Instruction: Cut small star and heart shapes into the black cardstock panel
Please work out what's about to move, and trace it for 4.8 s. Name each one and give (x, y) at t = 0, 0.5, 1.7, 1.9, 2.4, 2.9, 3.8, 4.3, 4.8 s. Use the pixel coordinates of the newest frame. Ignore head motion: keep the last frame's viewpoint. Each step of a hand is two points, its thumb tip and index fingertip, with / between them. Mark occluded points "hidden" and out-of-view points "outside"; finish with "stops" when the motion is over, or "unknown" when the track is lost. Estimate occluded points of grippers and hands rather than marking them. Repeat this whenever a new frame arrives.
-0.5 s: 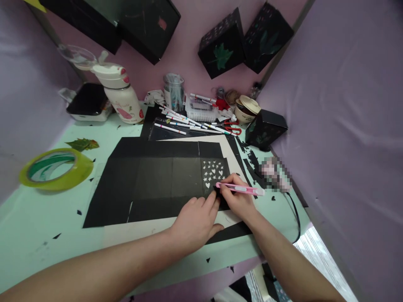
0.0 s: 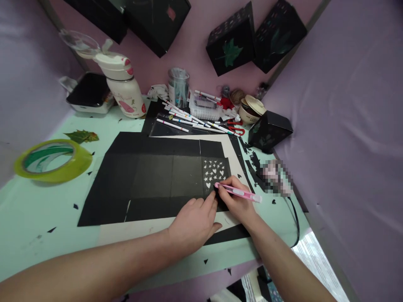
pink pen-style craft knife: (238, 192) (237, 192) (236, 195) (238, 194) (236, 195) (236, 198) (244, 183) (235, 174) (233, 177)
left hand: (219, 225)/(216, 201) (219, 223)/(216, 200) (218, 223)/(214, 205) (218, 223)/(215, 203) (218, 224)/(215, 203) (219, 223)/(214, 206) (219, 224)/(216, 200) (214, 210)/(209, 191) (214, 210)/(209, 191)
right hand: (220, 187)/(221, 189) (219, 187)/(220, 189) (218, 187)/(220, 191) (219, 186)/(221, 190) (218, 187)/(219, 190) (217, 188)/(219, 191) (222, 184)/(221, 183) (216, 173)/(217, 174) (215, 175)/(214, 177)

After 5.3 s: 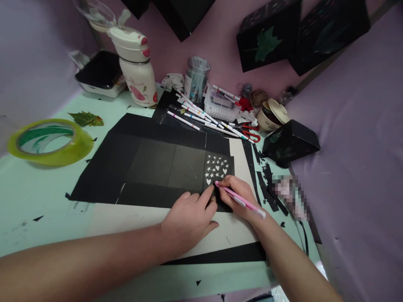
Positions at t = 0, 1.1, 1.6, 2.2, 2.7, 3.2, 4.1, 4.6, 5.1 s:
pink pen-style craft knife: (241, 200) (241, 197) (249, 191) (256, 195) (247, 189) stops
right hand: (220, 189)/(219, 190) (221, 188)/(221, 190) (228, 184)/(225, 180) (238, 183)/(237, 175) (227, 188)/(228, 190) (226, 189)/(227, 190) (226, 188)/(228, 190) (225, 188)/(227, 191) (225, 185)/(227, 189)

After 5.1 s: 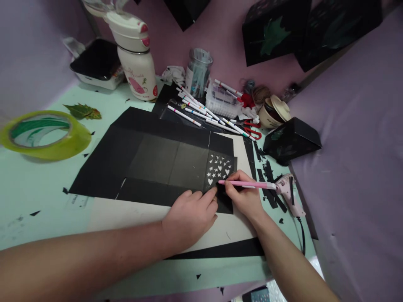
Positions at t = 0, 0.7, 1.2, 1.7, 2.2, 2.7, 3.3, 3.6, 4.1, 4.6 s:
pink pen-style craft knife: (247, 184) (241, 198) (233, 207) (237, 207) (240, 205) (239, 206) (240, 210) (243, 212) (244, 213) (251, 208)
right hand: (226, 182)/(228, 186) (222, 186)/(224, 193) (220, 188)/(219, 194) (222, 188)/(223, 198) (225, 186)/(226, 196) (223, 188)/(225, 198) (222, 193)/(222, 198) (224, 194)/(225, 201) (224, 194)/(226, 200) (230, 192)/(231, 194)

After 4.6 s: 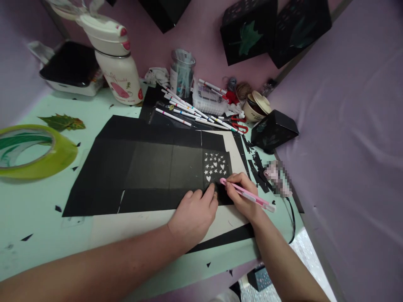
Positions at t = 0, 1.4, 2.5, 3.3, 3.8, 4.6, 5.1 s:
pink pen-style craft knife: (247, 195) (241, 201) (243, 199) (244, 198) (243, 196) (241, 202) (240, 203)
right hand: (227, 184)/(229, 186) (222, 190)/(221, 193) (224, 192)/(220, 192) (224, 190)/(222, 192) (224, 191)/(220, 191) (225, 191)/(224, 198) (224, 190)/(223, 195)

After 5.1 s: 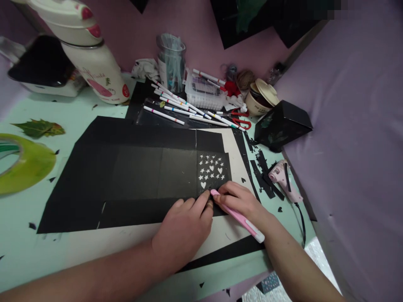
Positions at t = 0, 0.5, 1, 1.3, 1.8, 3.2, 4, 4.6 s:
pink pen-style craft knife: (237, 216) (246, 200) (243, 197) (243, 198) (243, 196) (242, 198) (242, 202) (248, 200)
right hand: (219, 200)/(219, 205) (222, 194)/(222, 193) (220, 191)/(220, 191) (219, 192)/(220, 193) (220, 189)/(220, 190) (219, 192)/(219, 192) (219, 195)/(219, 195) (223, 191)/(223, 191)

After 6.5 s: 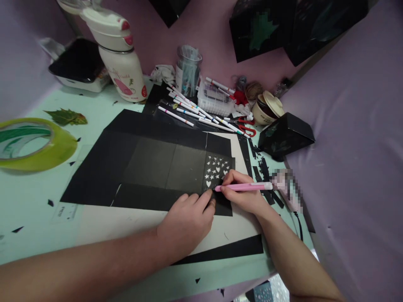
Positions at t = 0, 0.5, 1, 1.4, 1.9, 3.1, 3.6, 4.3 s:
pink pen-style craft knife: (244, 187) (244, 186) (244, 187) (245, 186) (243, 187) (245, 187) (244, 203) (240, 202)
right hand: (222, 188)/(228, 190) (222, 188)/(228, 190) (221, 188)/(228, 190) (222, 187)/(229, 190) (222, 188)/(227, 190) (226, 182)/(224, 187) (222, 190)/(223, 195) (219, 190)/(221, 196)

